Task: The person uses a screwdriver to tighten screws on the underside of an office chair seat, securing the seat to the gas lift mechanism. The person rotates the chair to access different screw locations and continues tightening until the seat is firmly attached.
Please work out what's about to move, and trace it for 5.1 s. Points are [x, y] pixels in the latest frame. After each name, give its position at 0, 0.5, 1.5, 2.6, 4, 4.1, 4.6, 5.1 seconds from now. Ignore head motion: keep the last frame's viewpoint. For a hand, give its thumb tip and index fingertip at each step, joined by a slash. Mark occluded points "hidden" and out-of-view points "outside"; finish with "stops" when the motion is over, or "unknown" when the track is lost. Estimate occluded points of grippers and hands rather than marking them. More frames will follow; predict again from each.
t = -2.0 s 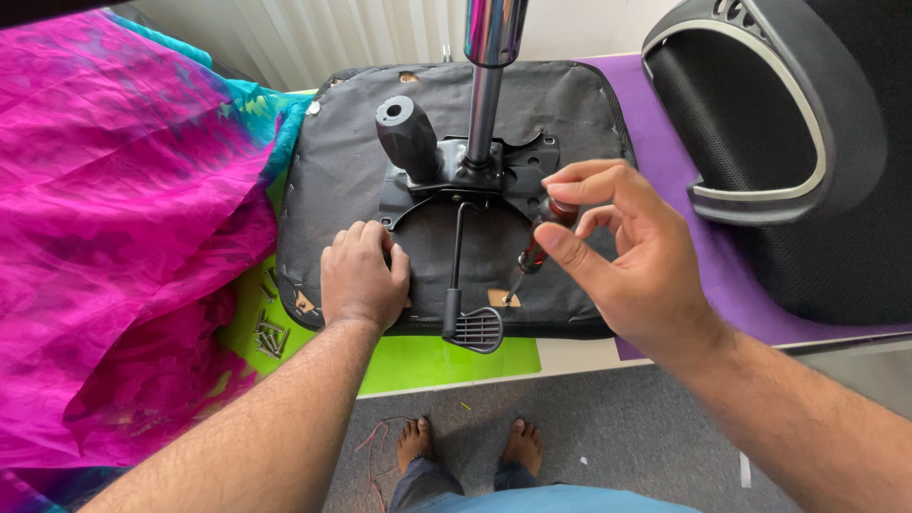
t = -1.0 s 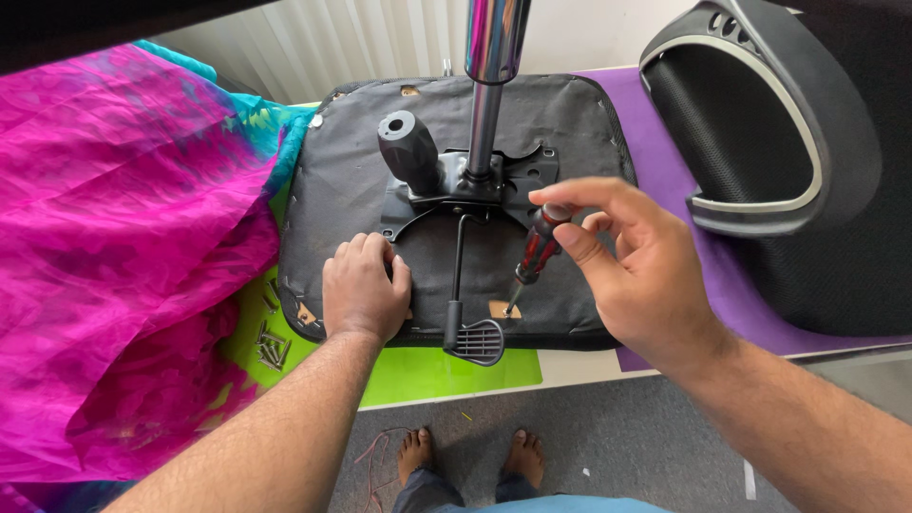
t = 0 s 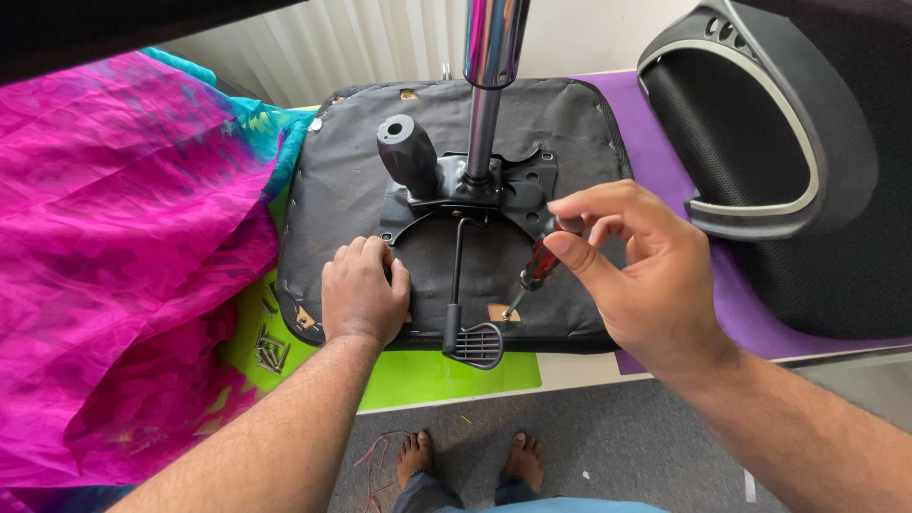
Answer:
right hand: [552, 247]/[557, 220] [550, 247]/[561, 228] [541, 265]/[547, 238] [561, 246]/[549, 219] [552, 240]/[547, 214] [558, 236]/[543, 200] [551, 244]/[546, 213] [541, 243]/[541, 219]

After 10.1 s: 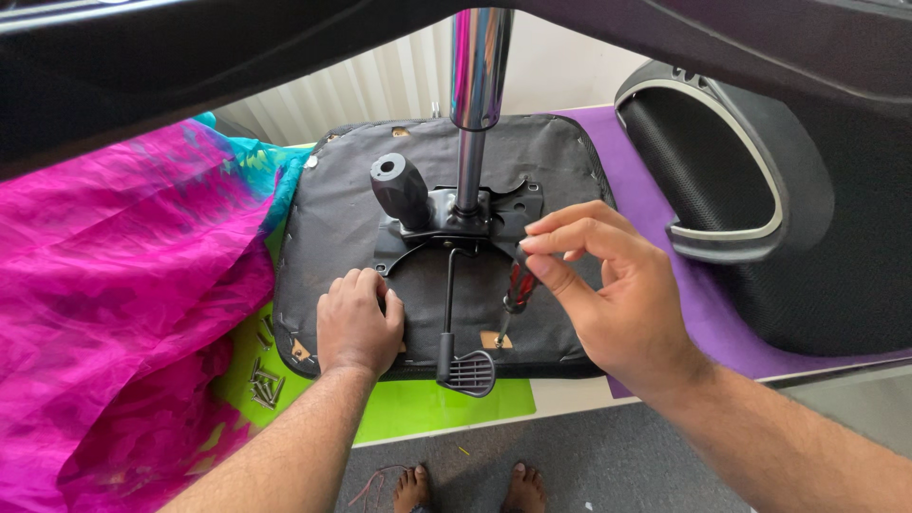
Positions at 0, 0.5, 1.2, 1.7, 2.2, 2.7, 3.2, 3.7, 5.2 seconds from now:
right hand: [530, 267]/[527, 258] [523, 279]/[524, 251] [508, 277]/[506, 255] [507, 288]/[507, 249] [497, 282]/[503, 255] [522, 257]/[509, 245] [535, 253]/[510, 249] [534, 248]/[512, 235] [513, 266]/[503, 237]

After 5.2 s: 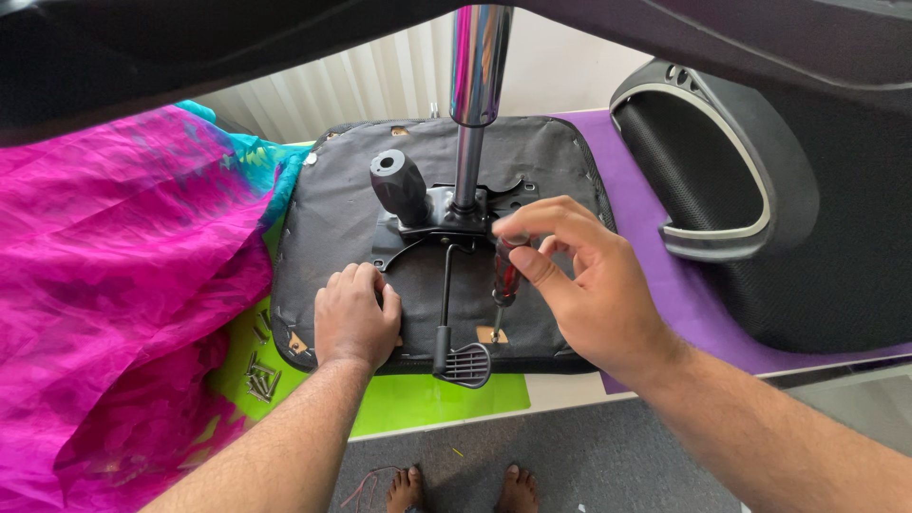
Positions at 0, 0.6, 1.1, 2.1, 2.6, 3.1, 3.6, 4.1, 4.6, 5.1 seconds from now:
left hand: [390, 288]/[379, 292] [390, 289]/[379, 292] [390, 290]/[379, 291] [391, 290]/[380, 291] [390, 289]/[379, 291] [390, 289]/[380, 291] [391, 290]/[380, 291] [391, 290]/[380, 292] [405, 288]/[392, 285] [518, 297]/[519, 257]
right hand: [512, 258]/[503, 230] [514, 250]/[496, 229] [495, 262]/[486, 238] [503, 267]/[496, 247] [509, 270]/[505, 244] [511, 268]/[516, 237] [511, 273]/[516, 241] [517, 269]/[519, 236] [519, 264]/[521, 237] [527, 261]/[507, 232]

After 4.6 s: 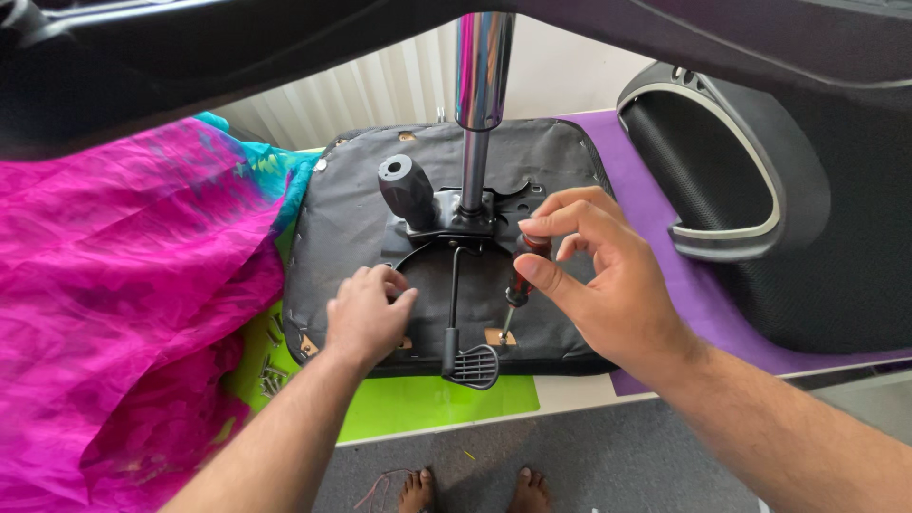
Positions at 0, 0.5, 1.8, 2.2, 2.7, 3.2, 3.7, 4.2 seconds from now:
red and black screwdriver: [522, 285] [516, 275] [518, 266] [521, 267] [522, 277] [519, 284] [519, 278] [508, 277]
metal screw: [503, 336] [504, 347] [488, 329] stops
left hand: [412, 289]/[399, 286] [523, 297]/[524, 257] [520, 297]/[528, 252] [546, 306]/[535, 250] [538, 309]/[524, 257] [527, 315]/[518, 273] [530, 306]/[524, 256] [524, 314]/[514, 265]
right hand: [523, 264]/[525, 237] [531, 261]/[512, 232] [532, 252]/[527, 217] [528, 257]/[527, 236] [528, 276]/[524, 239] [526, 280]/[519, 243] [527, 276]/[518, 236] [504, 286]/[497, 242]

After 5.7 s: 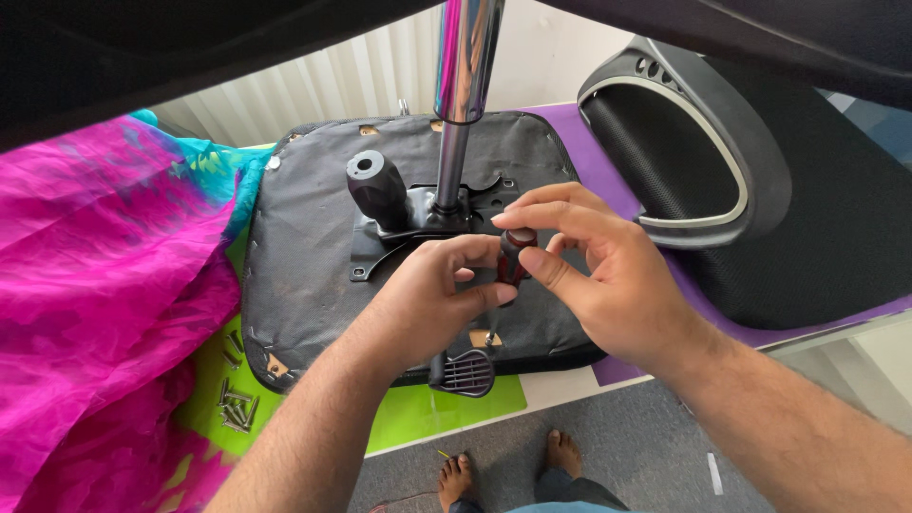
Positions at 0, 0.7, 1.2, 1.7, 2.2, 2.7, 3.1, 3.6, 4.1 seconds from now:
red and black screwdriver: [510, 271] [513, 269] [522, 274] [515, 262] [525, 267] [516, 264] [512, 277] [519, 272] [548, 244]
left hand: [518, 302]/[513, 270] [532, 311]/[498, 279] [530, 309]/[518, 264] [532, 304]/[508, 267] [541, 305]/[522, 267] [526, 305]/[513, 267] [499, 342]/[492, 286] [492, 350]/[483, 333] [499, 322]/[496, 312]
right hand: [520, 260]/[499, 228] [514, 275]/[502, 223] [521, 271]/[501, 231] [516, 281]/[507, 221] [523, 276]/[515, 221] [521, 283]/[512, 223] [529, 278]/[506, 238] [543, 269]/[517, 233] [587, 231]/[569, 184]

